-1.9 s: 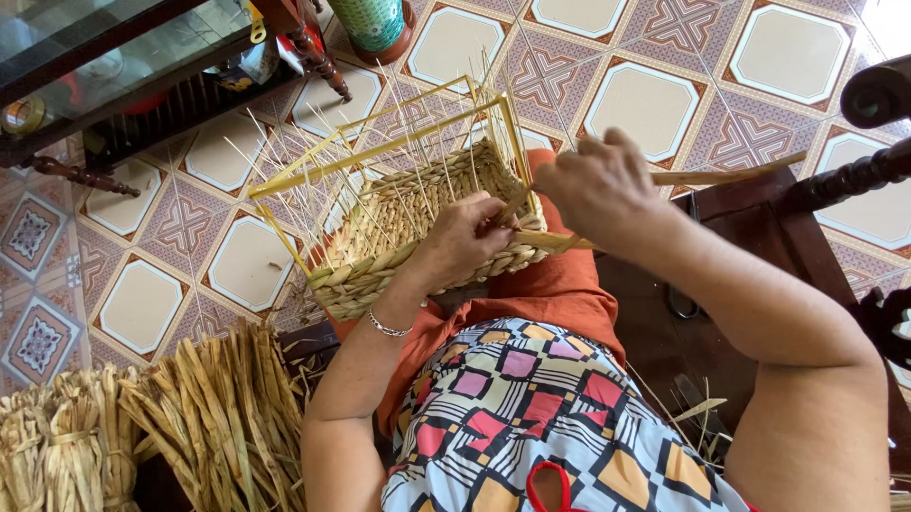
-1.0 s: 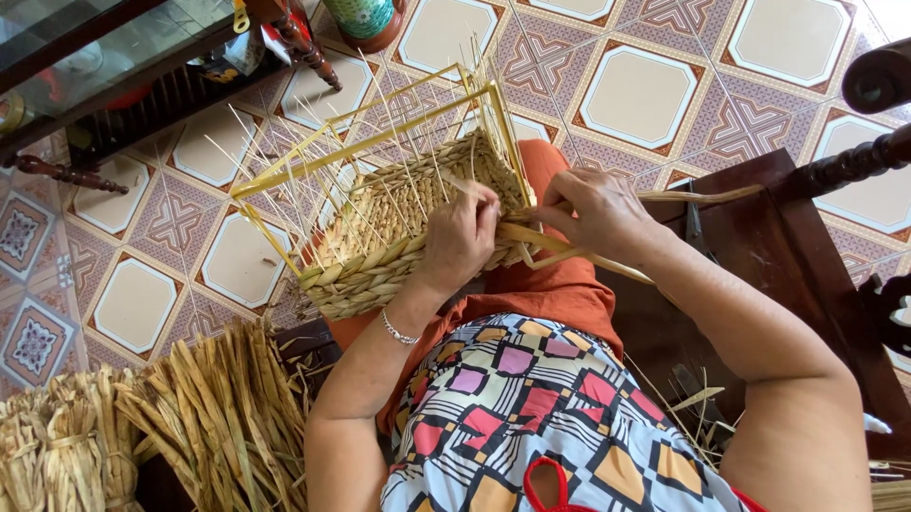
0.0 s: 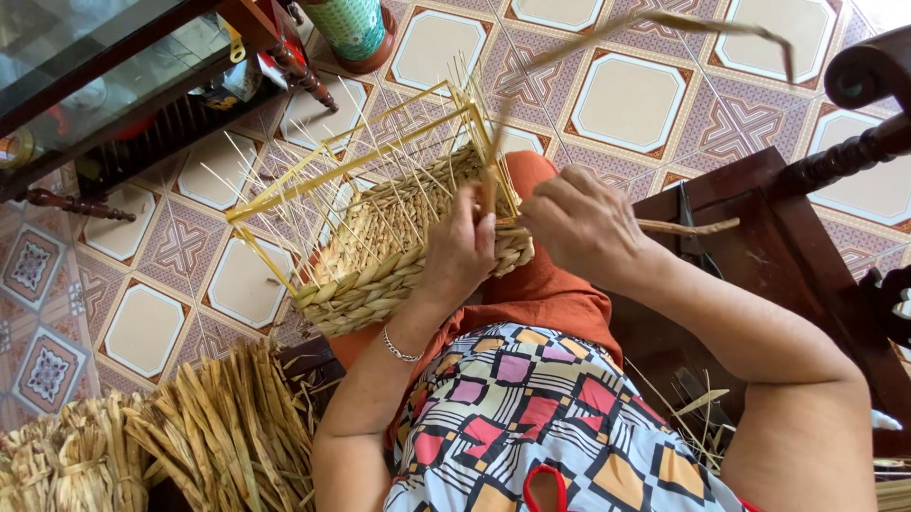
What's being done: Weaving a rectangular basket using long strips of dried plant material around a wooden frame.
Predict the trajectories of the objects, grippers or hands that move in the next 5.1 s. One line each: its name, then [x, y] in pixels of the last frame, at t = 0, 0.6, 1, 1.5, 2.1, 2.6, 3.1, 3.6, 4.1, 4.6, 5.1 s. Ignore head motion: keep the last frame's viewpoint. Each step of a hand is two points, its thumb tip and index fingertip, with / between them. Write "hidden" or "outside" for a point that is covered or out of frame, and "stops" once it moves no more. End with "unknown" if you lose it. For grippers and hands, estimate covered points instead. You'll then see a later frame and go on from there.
rectangular woven basket with frame: [387, 220] [393, 221] [390, 224] [345, 215] [318, 205] [317, 164] [424, 146] [429, 142] stops
long dried plant strip: [598, 36] [446, 55] [582, 100] [547, 145] [371, 207] [441, 95] [497, 127] [475, 158] [574, 210] [569, 232] [579, 226]
short dried plant strip: [662, 226] [558, 227] [577, 252] [508, 224] [371, 340] [263, 387] [350, 331] [376, 329] [363, 339] [337, 247] [326, 244]
left hand: [493, 216]/[491, 209] [520, 191]/[506, 200] [521, 197]/[504, 216] [386, 184]/[384, 173] [247, 255]/[243, 239] [177, 254]/[187, 253] [303, 226]/[306, 219] [320, 227]/[321, 224] [341, 275]/[326, 256] [331, 259]/[326, 243] [358, 246]/[341, 231]
right hand: [517, 218]/[531, 211] [507, 166]/[500, 157] [617, 160]/[608, 164] [617, 110]/[604, 118] [450, 120]/[441, 133] [498, 33]/[490, 51] [574, 65]/[573, 67] [393, 214]/[383, 198] [354, 236]/[342, 221] [349, 245]/[351, 244] [342, 240]/[351, 219]

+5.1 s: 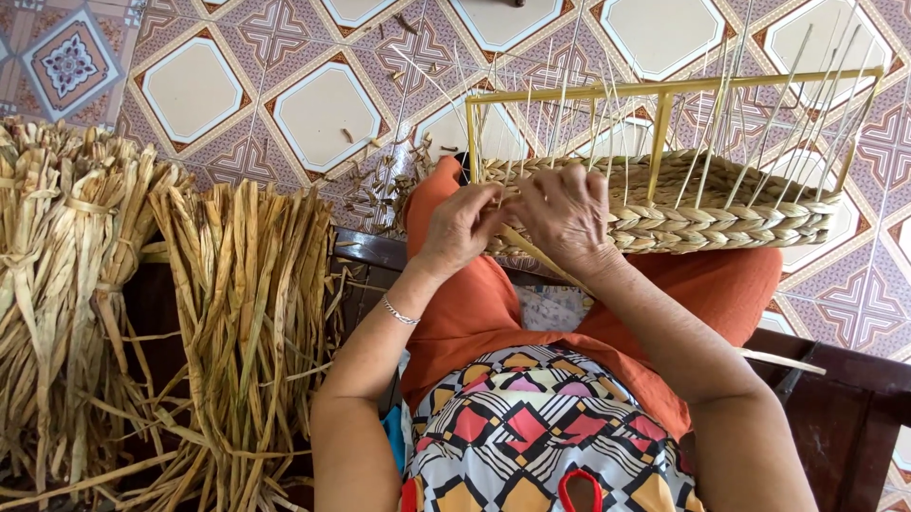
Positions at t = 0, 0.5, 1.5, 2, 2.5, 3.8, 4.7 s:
long dried plant strip: [754, 354] [762, 363] [787, 147] [685, 215] [683, 239] [724, 317] [706, 317]
short dried plant strip: [480, 194] [471, 184] [533, 232] [567, 259] [567, 237] hidden hidden
left hand: [509, 216]/[505, 194] [491, 202]/[487, 196] [501, 228]/[512, 214] [522, 219]/[526, 199] [506, 197]/[505, 195] [544, 225]/[540, 219] [346, 213]/[340, 200]
right hand: [504, 204]/[528, 192] [507, 225]/[526, 219] [532, 175]/[534, 184] [576, 198]/[579, 210] [537, 223]/[567, 222] [557, 217]/[588, 213] [572, 220]/[602, 227]

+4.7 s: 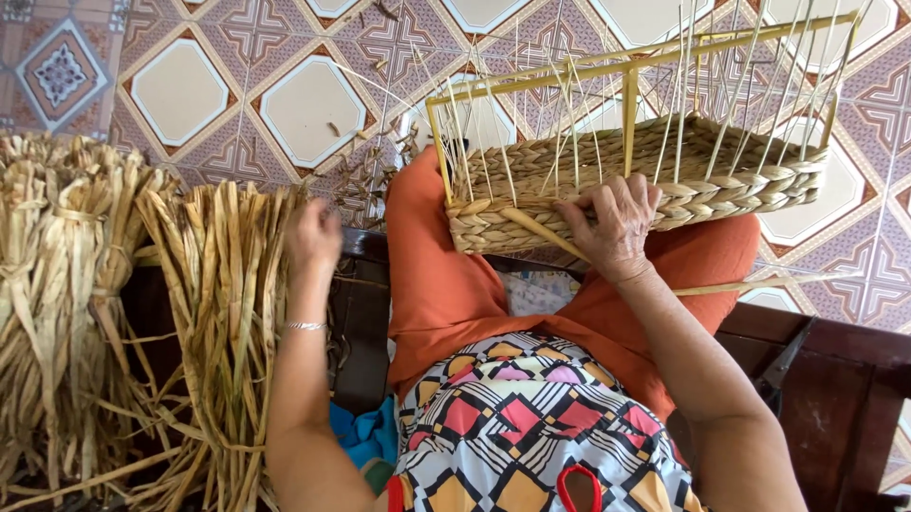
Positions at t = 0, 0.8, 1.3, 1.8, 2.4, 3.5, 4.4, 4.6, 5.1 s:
rectangular woven basket with frame: [633, 149] [637, 151] [624, 147] [619, 145] [623, 143] [622, 148] [616, 158] [623, 155] [624, 147]
long dried plant strip: [697, 290] [707, 291] [697, 287] [660, 277] [709, 295] hidden hidden hidden hidden
dried plant strip: hidden [412, 216] [517, 243] [496, 180] [678, 204] [689, 246] [708, 197] [711, 190] [642, 192]
left hand: [334, 213]/[326, 201] [400, 235]/[400, 233] [498, 225]/[500, 216] [510, 202]/[505, 195] [503, 213]/[496, 221] [532, 190]/[528, 194] [534, 212]/[529, 196] [527, 214]/[521, 221] [529, 188]/[522, 188]
right hand: [556, 202]/[585, 207] [558, 205]/[578, 203] [627, 179]/[595, 182] unknown

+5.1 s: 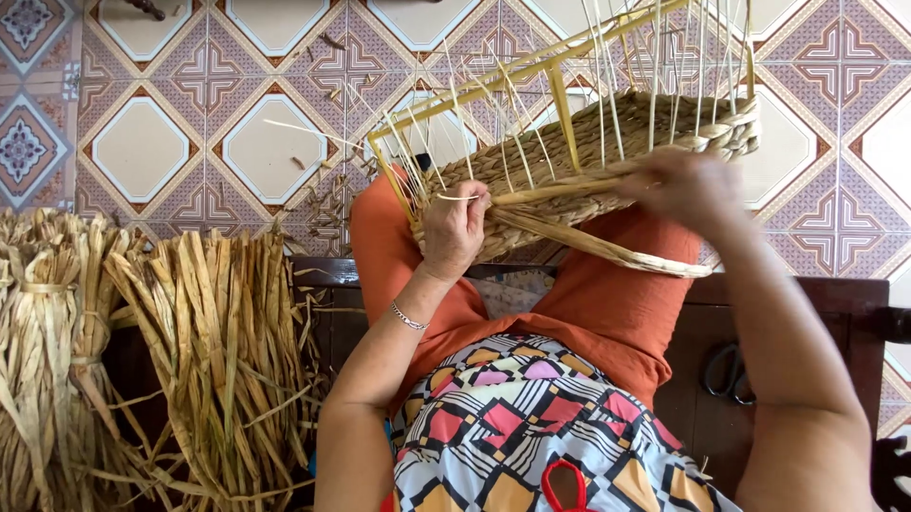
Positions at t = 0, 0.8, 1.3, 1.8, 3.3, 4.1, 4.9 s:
rectangular woven basket with frame: [572, 142] [536, 179] [548, 174] stops
dried plant strip: [598, 182] [606, 229] [662, 229] [654, 288] [634, 220] [637, 255] [603, 292]
left hand: [488, 193]/[482, 194] [444, 195]/[445, 186] [463, 195]/[462, 183] [478, 202]/[469, 201] [466, 210]/[460, 212] [472, 213]/[487, 197] [504, 227]/[486, 225]
right hand: [616, 188]/[626, 181] [646, 246]/[665, 244] [575, 240]/[584, 234] [516, 243]/[515, 245] [488, 207]/[509, 204] [500, 234]/[524, 233] [515, 203]/[530, 205]

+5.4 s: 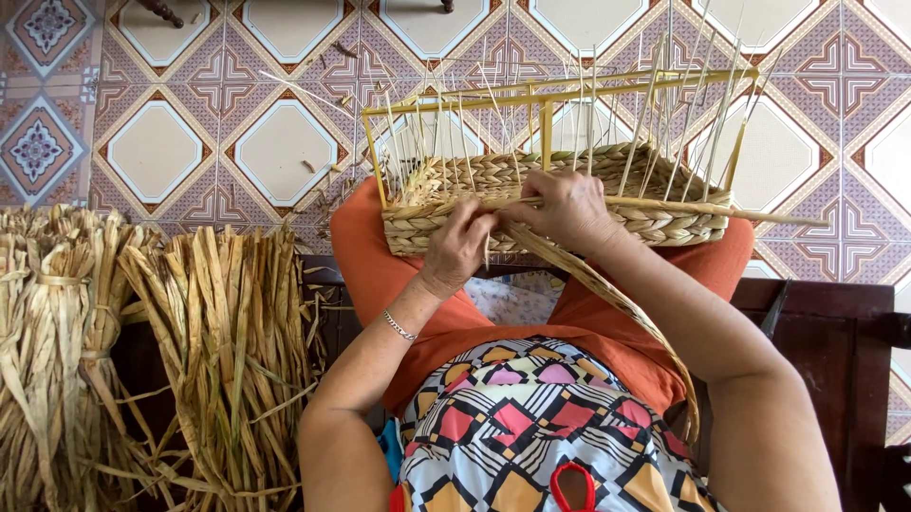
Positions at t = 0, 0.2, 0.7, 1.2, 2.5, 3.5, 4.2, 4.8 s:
dried plant strip: [626, 306] [584, 288] [528, 241] [514, 235] [515, 238] [624, 307] [663, 236] [681, 241]
dried plant strip: hidden hidden hidden hidden [301, 239] hidden [627, 229] [645, 237]
left hand: [484, 221]/[489, 219] [483, 222]/[484, 230] [504, 188]/[500, 176] [334, 211]/[331, 204] [306, 272]/[307, 272] [497, 205]/[487, 198] [489, 217]/[485, 227] [491, 184]/[498, 175]
right hand: [506, 211]/[534, 205] [510, 203]/[533, 204] [535, 214]/[542, 206] [527, 216]/[513, 198] [525, 222]/[521, 202] [725, 143]/[715, 139] [511, 209]/[534, 212] [553, 249]/[562, 241]

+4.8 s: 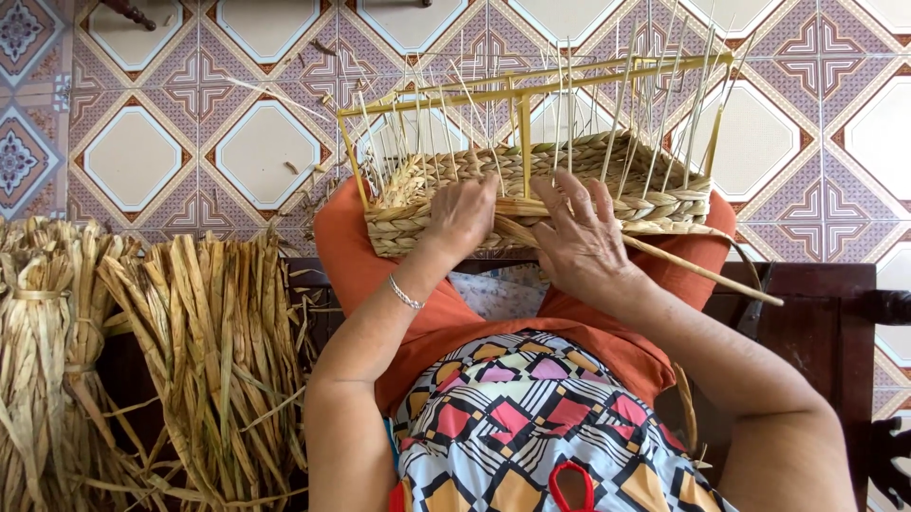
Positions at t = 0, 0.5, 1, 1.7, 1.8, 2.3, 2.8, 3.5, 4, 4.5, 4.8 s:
rectangular woven basket with frame: [532, 165] [533, 170] [531, 169] [534, 171] [534, 172] [532, 173] [528, 179] [520, 180] stops
dried plant strip: [669, 230] [684, 228] [595, 252] [671, 256] [693, 263] [564, 221] [524, 82] [449, 69] [450, 84] [451, 122] [437, 116]
dried plant strip: [633, 228] [656, 215] [574, 251] [577, 269] [544, 234] [579, 223] [749, 233] [583, 284] [577, 267] stops
left hand: [479, 180]/[486, 171] [495, 235]/[507, 205] [512, 215]/[501, 195] [506, 184]/[500, 180] [507, 182]/[500, 164] [497, 211]/[526, 187] [507, 191]/[501, 192] [507, 201]/[510, 203] [522, 181]/[507, 187] [517, 181]/[509, 156] [513, 178]/[506, 159]
right hand: [542, 244]/[550, 235] [544, 189]/[535, 184] [537, 198]/[554, 197] [534, 206]/[558, 222] [541, 210]/[567, 217] [580, 242]/[590, 221] [533, 184]/[532, 182] [519, 180]/[509, 170] [546, 174]/[541, 160] [568, 197]/[558, 197] [542, 194]/[537, 183]

